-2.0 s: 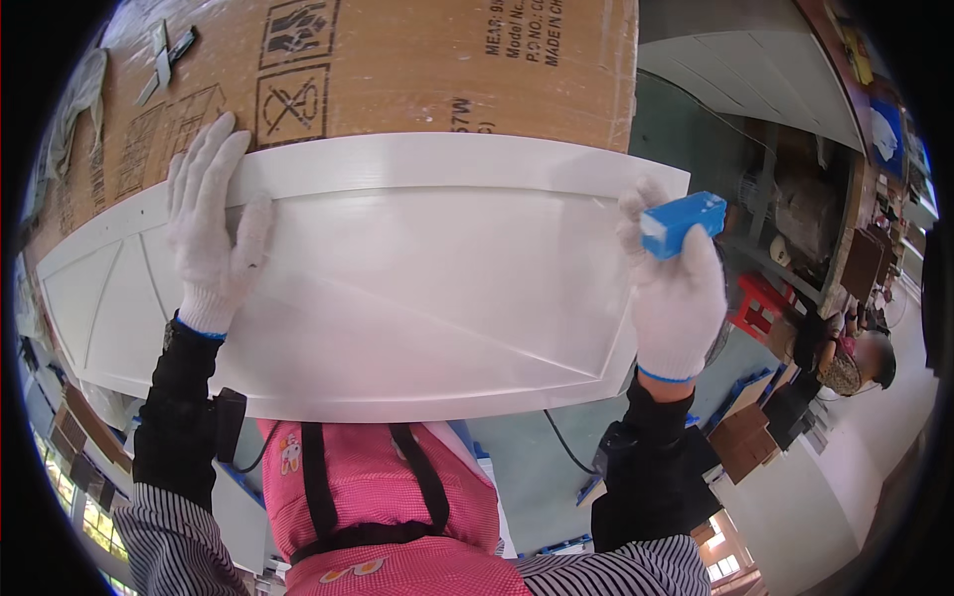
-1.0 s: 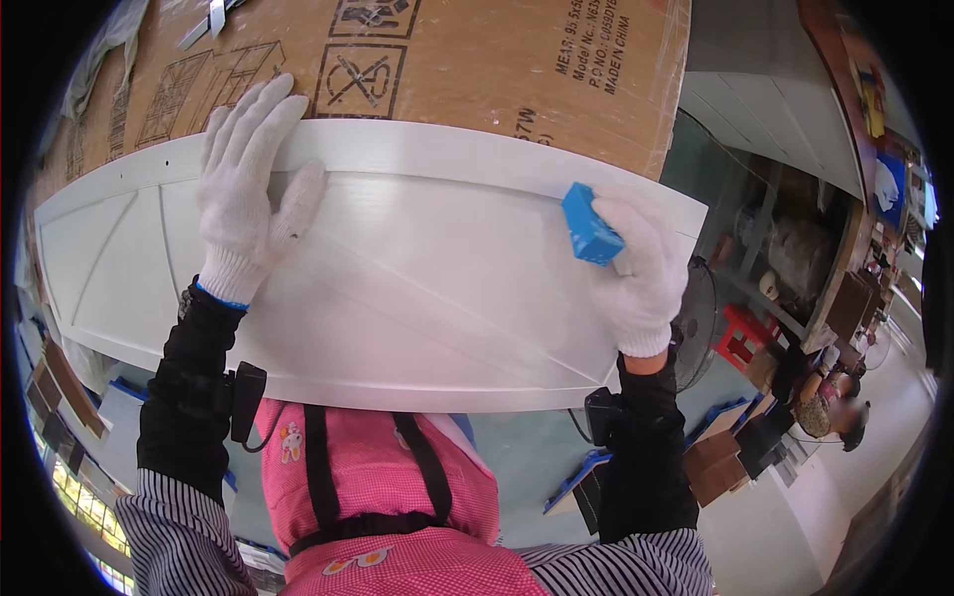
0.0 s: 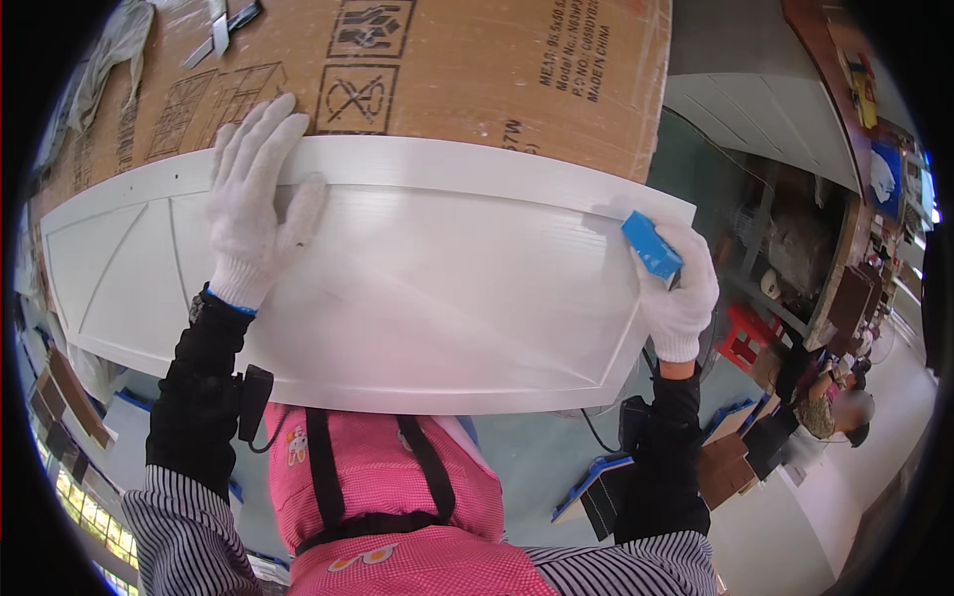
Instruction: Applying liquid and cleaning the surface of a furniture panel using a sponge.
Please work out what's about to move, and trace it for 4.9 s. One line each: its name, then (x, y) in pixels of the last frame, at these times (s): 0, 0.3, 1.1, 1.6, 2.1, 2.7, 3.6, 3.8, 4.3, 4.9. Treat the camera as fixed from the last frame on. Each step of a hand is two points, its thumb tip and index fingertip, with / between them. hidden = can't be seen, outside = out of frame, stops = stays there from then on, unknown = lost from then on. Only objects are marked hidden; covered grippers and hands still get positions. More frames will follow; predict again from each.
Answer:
blue rectangular sponge block: (651, 246) (460, 206) (511, 226) (420, 213) (411, 208) (331, 126) (305, 190) (294, 191) (266, 188) (256, 184)
left hand: (295, 173)/(298, 116) (296, 162)/(305, 112) (118, 244)/(101, 207) (117, 247)/(96, 213) (121, 246)/(98, 213) (119, 246)/(97, 211) (122, 243)/(98, 208) (123, 247)/(98, 212) (128, 256)/(101, 219) (130, 253)/(103, 217)
right hand: (641, 248)/(659, 226) (485, 224)/(461, 179) (507, 245)/(491, 200) (438, 232)/(388, 194) (434, 233)/(383, 184) (316, 161)/(335, 118) (343, 201)/(274, 176) (323, 190)/(264, 173) (281, 190)/(246, 163) (263, 204)/(241, 143)

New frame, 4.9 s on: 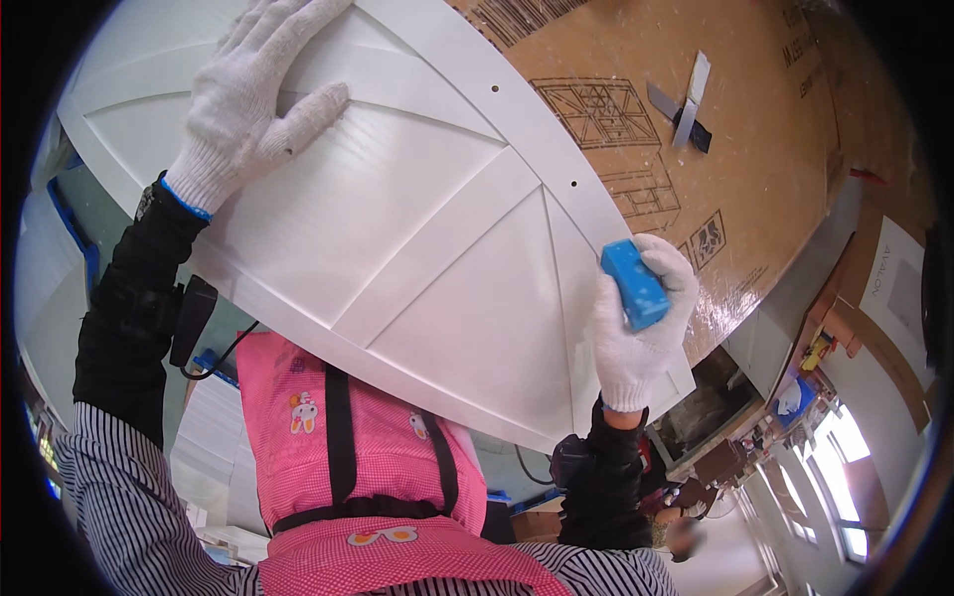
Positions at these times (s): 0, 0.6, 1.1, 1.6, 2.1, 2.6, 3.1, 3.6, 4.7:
blue rectangular sponge block: (634, 283) (563, 219) (502, 136) (381, 24) outside outside outside hidden outside
left hand: (328, 97)/outside (328, 101)/(337, 1) (343, 83)/outside (334, 88)/outside (274, 79)/outside unknown
right hand: (605, 282)/(653, 250) (554, 221)/(575, 186) (498, 143)/(511, 92) (389, 63)/outside (329, 26)/outside (299, 15)/outside (282, 10)/outside unknown

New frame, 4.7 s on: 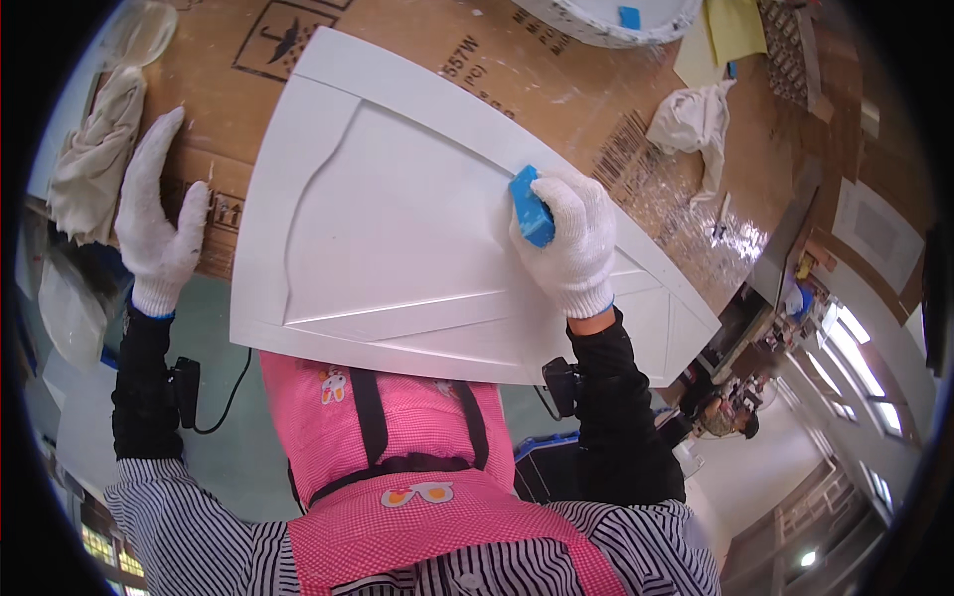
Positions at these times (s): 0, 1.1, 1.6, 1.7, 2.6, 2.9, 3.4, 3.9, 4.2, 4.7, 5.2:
blue rectangular sponge block: (531, 206) (631, 240) (404, 90) (418, 102) outside outside outside outside outside outside outside
left hand: (185, 182)/(172, 119) (193, 176)/(176, 116) (202, 176)/(185, 116) (206, 176)/(188, 115) (195, 191)/(185, 132) (200, 190)/(187, 134) (208, 204)/(194, 149) stops
right hand: (526, 209)/(537, 183) (642, 246)/(632, 219) (430, 84)/(403, 58) (453, 97)/(410, 75) outside outside outside outside outside outside outside

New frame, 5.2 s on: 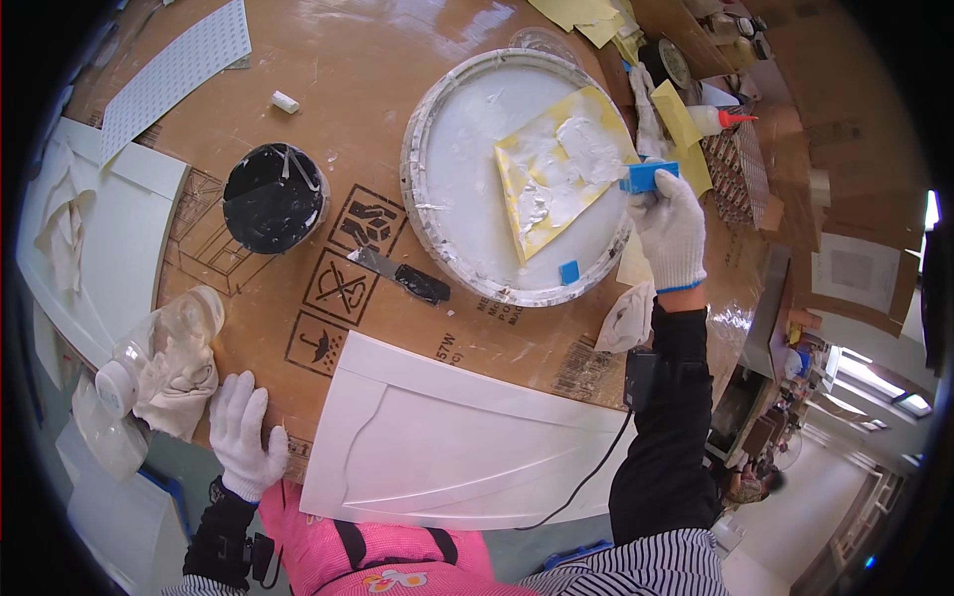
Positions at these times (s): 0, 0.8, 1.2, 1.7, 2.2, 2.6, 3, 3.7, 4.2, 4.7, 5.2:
blue rectangular sponge block: (650, 177) (599, 201) (607, 199) (602, 199) (643, 226) (611, 289) (486, 359) (426, 387) (375, 332) (378, 319) (376, 330)
right hand: (664, 170)/(648, 159) (590, 208)/(610, 185) (600, 207)/(614, 190) (594, 205)/(611, 186) (647, 222)/(633, 213) (638, 281)/(584, 256) (475, 377)/(513, 307) (410, 400)/(429, 368) (371, 344)/(367, 310) (377, 337)/(367, 302) (377, 342)/(366, 311)

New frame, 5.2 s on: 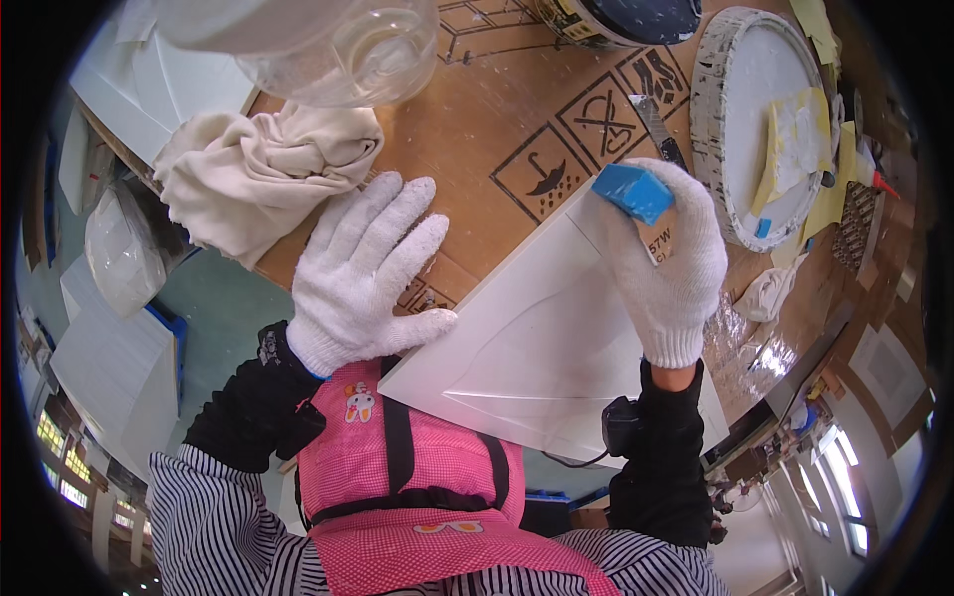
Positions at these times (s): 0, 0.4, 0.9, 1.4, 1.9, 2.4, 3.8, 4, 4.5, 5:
blue rectangular sponge block: (632, 192) (657, 168) (657, 162) (644, 166) (642, 163) (730, 325) (612, 289) (610, 295) (608, 291) (593, 298)
left hand: (446, 310)/(435, 220) (445, 310)/(436, 217) (447, 312)/(436, 220) (445, 311)/(433, 221) (436, 306)/(427, 216) (426, 297)/(420, 213) (525, 240)/(561, 170) (524, 238)/(564, 172) (526, 239)/(562, 172) (520, 237)/(572, 180)
right hand: (612, 207)/(643, 165) (629, 186)/(664, 148) (631, 186)/(661, 145) (624, 182)/(658, 145) (624, 183)/(658, 144) (715, 328)/(734, 312) (585, 293)/(628, 271) (581, 298)/(622, 275) (580, 299)/(622, 274) (570, 305)/(611, 280)

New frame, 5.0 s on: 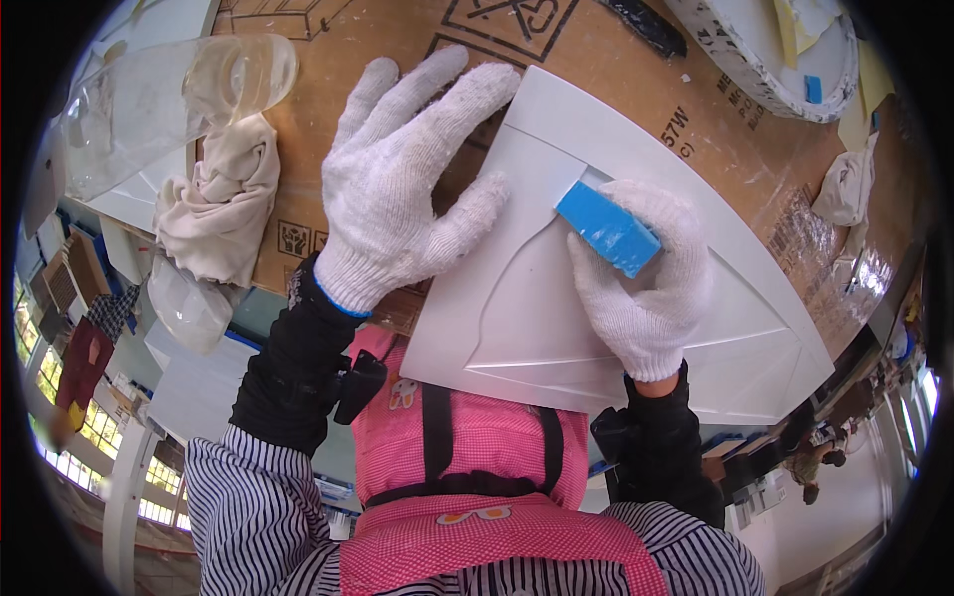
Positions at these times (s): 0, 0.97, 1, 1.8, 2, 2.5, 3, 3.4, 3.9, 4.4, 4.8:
blue rectangular sponge block: (608, 228) (551, 291) (540, 301) (573, 273) (529, 319) (618, 294) (613, 289) (555, 307) (521, 327) stops
left hand: (488, 175)/(512, 83) (494, 173)/(500, 77) (493, 174)/(500, 78) (496, 171)/(517, 81) (502, 186)/(509, 80) (500, 271)/(488, 164) (524, 276)/(539, 176) (389, 323)/(399, 259) (379, 250)/(380, 185) stops
right hand: (586, 244)/(623, 199) (547, 288)/(577, 261) (539, 302)/(563, 275) (553, 278)/(586, 253) (522, 329)/(531, 302) (575, 298)/(624, 269) (570, 296)/(618, 268) (537, 309)/(564, 284) (519, 345)/(519, 312) (517, 341)/(523, 310) (510, 350)/(519, 315)

